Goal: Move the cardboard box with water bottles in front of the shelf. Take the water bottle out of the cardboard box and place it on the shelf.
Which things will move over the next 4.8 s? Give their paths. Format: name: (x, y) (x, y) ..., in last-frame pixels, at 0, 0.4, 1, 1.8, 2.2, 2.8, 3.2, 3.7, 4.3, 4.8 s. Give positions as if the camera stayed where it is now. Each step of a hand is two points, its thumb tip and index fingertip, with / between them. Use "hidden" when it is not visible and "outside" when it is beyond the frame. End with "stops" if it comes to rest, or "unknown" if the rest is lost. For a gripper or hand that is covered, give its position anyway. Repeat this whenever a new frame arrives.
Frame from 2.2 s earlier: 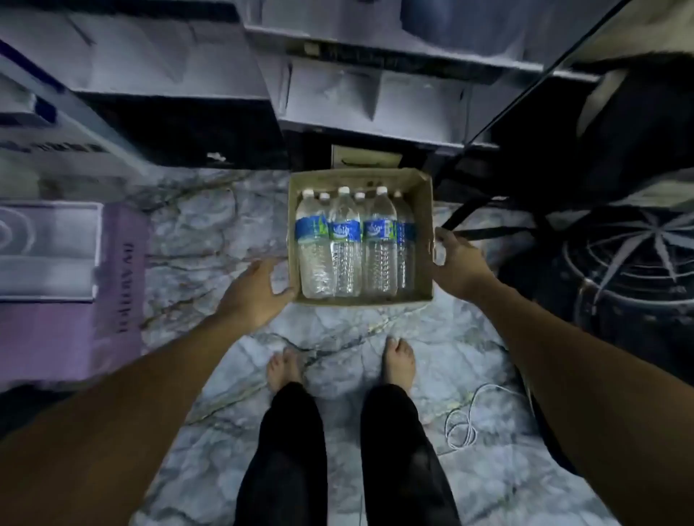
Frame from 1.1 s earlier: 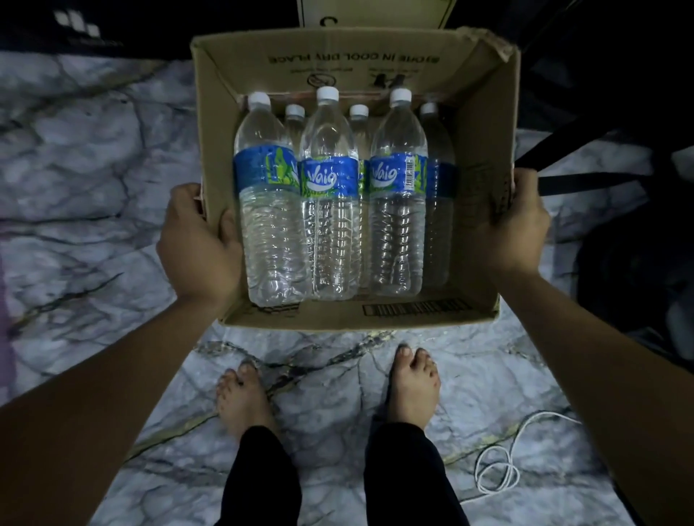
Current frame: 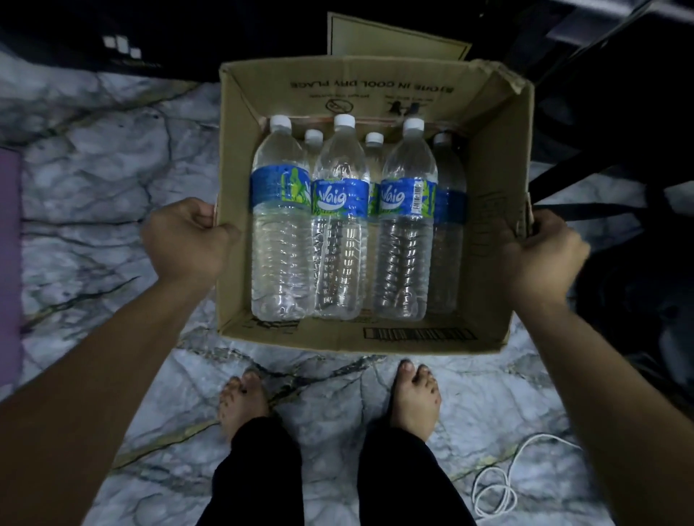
open cardboard box: (371, 206) (301, 251) hidden hidden outside outside outside outside stops
clear water bottle with blue label: (340, 219) (340, 219) (340, 219) (340, 219) (340, 219) (340, 219) (340, 219) (340, 219) (173, 441) (174, 431)
clear water bottle with blue label: (407, 221) (407, 221) (407, 221) (407, 221) (407, 221) (407, 221) (407, 221) (407, 221) (178, 391) (179, 383)
left hand: (229, 199)/(213, 196) outside unknown
right hand: (509, 214)/(515, 233) (573, 187)/(595, 218) unknown

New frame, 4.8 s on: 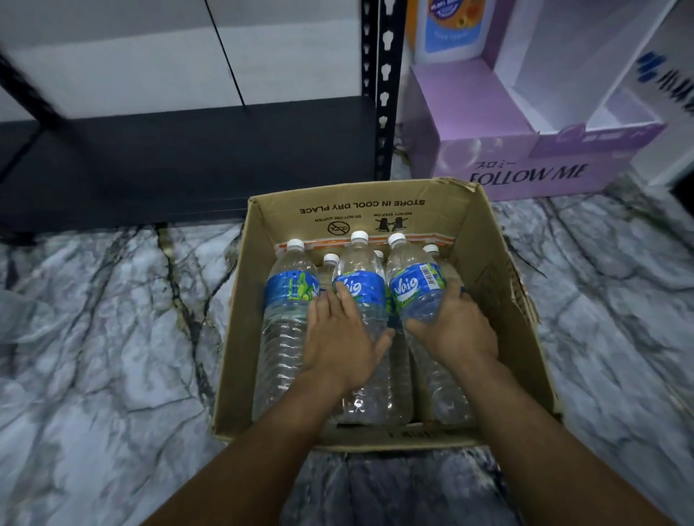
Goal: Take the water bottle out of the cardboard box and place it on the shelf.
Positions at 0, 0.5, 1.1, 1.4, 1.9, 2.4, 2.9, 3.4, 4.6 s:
clear water bottle with blue label: (363, 323) (367, 322) (368, 323) (363, 325) (358, 295) outside hidden hidden hidden
clear water bottle with blue label: (427, 323) (437, 318) (447, 302) (444, 299) (443, 264) outside hidden hidden hidden
left hand: (392, 323)/(336, 278) (401, 321)/(332, 268) (395, 321)/(340, 268) (401, 323)/(338, 276) (382, 294)/(326, 242) outside unknown
right hand: (404, 321)/(448, 285) (408, 320)/(441, 299) (417, 308)/(450, 287) (415, 307)/(456, 276) (416, 276)/(462, 242) outside unknown

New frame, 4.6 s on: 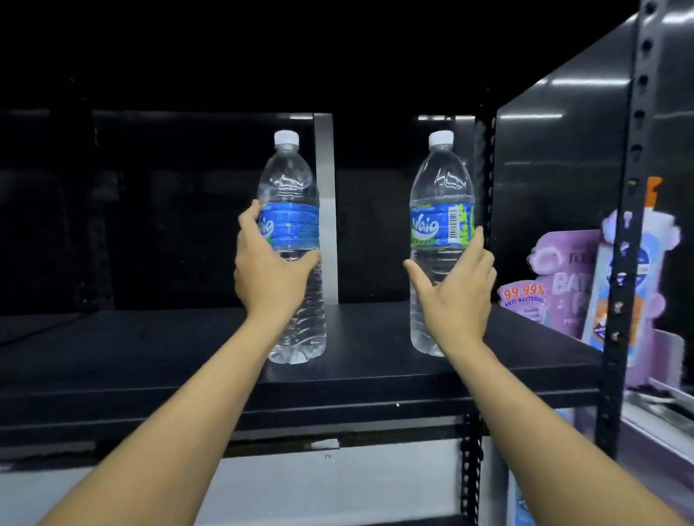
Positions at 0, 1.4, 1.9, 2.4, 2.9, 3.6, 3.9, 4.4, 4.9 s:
clear water bottle with blue label: (441, 245) (435, 243) (437, 241) (434, 243) (424, 241) (410, 239) stops
left hand: (319, 251)/(259, 205) (419, 274)/(411, 268) (422, 275)/(417, 271) (429, 289)/(409, 259) (417, 283)/(402, 257) (405, 279)/(391, 243) (403, 283)/(391, 243) (398, 273)/(397, 252) (376, 267)/(381, 243)
right hand: (408, 259)/(484, 229) (445, 283)/(456, 270) (442, 279)/(435, 260) (440, 294)/(457, 252) (429, 285)/(432, 250) (414, 278)/(419, 250) (413, 284)/(429, 241) (423, 277)/(436, 245) (408, 279)/(416, 262)

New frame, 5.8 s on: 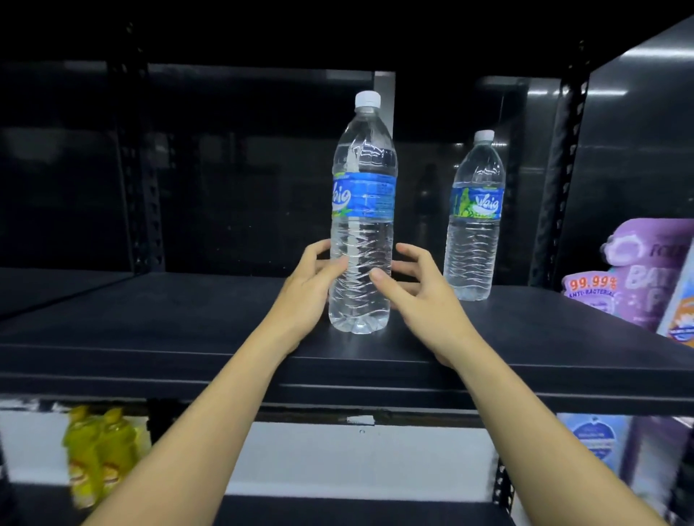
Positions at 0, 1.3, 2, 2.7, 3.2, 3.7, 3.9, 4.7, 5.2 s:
clear water bottle with blue label: (362, 217) (368, 216) (439, 218) (516, 222) (502, 220) (496, 220) (498, 220) (503, 218) (505, 215)
left hand: (347, 255)/(344, 241) (365, 275)/(346, 239) (438, 278)/(407, 244) (517, 280)/(487, 248) (506, 279)/(480, 254) (495, 284)/(469, 245) (496, 289)/(472, 254) (497, 303)/(488, 239) (507, 307)/(497, 243)
right hand: (372, 270)/(391, 243) (366, 284)/(374, 250) (447, 296)/(445, 258) (524, 291)/(519, 258) (507, 280)/(506, 256) (504, 285)/(521, 256) (504, 285)/(519, 257) (502, 292)/(516, 250) (504, 295)/(522, 245)

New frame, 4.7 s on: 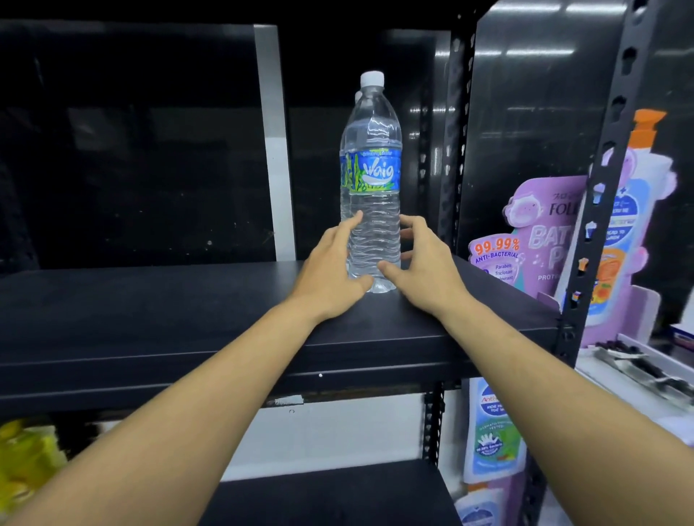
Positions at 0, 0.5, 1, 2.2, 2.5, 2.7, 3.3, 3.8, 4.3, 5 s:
left hand: (371, 277)/(360, 210) (378, 280)/(367, 213) (441, 335)/(430, 285) outside outside outside outside outside outside outside
right hand: (378, 265)/(392, 220) (378, 268)/(394, 214) (474, 315)/(486, 283) outside outside outside outside outside outside outside

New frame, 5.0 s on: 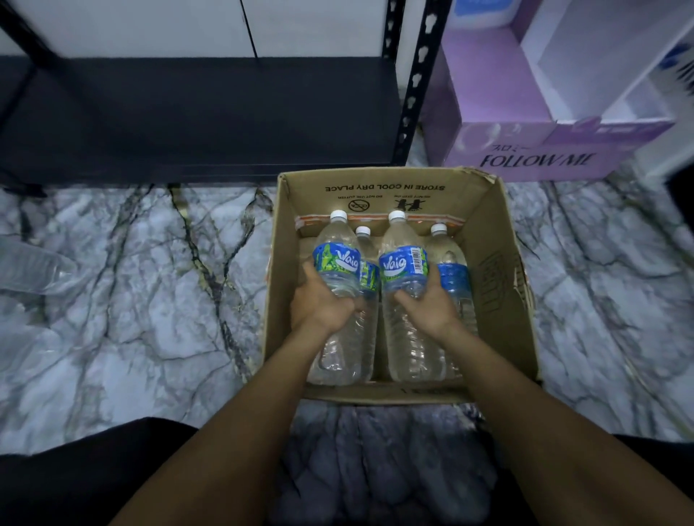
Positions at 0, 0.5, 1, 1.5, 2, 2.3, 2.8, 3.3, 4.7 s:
clear water bottle with blue label: (337, 293) (332, 206) hidden hidden hidden hidden hidden hidden hidden
clear water bottle with blue label: (408, 295) (442, 180) hidden hidden hidden hidden hidden hidden hidden
left hand: (365, 302)/(318, 265) (380, 241)/(308, 169) unknown
right hand: (392, 289)/(432, 258) (420, 190)/(480, 123) unknown

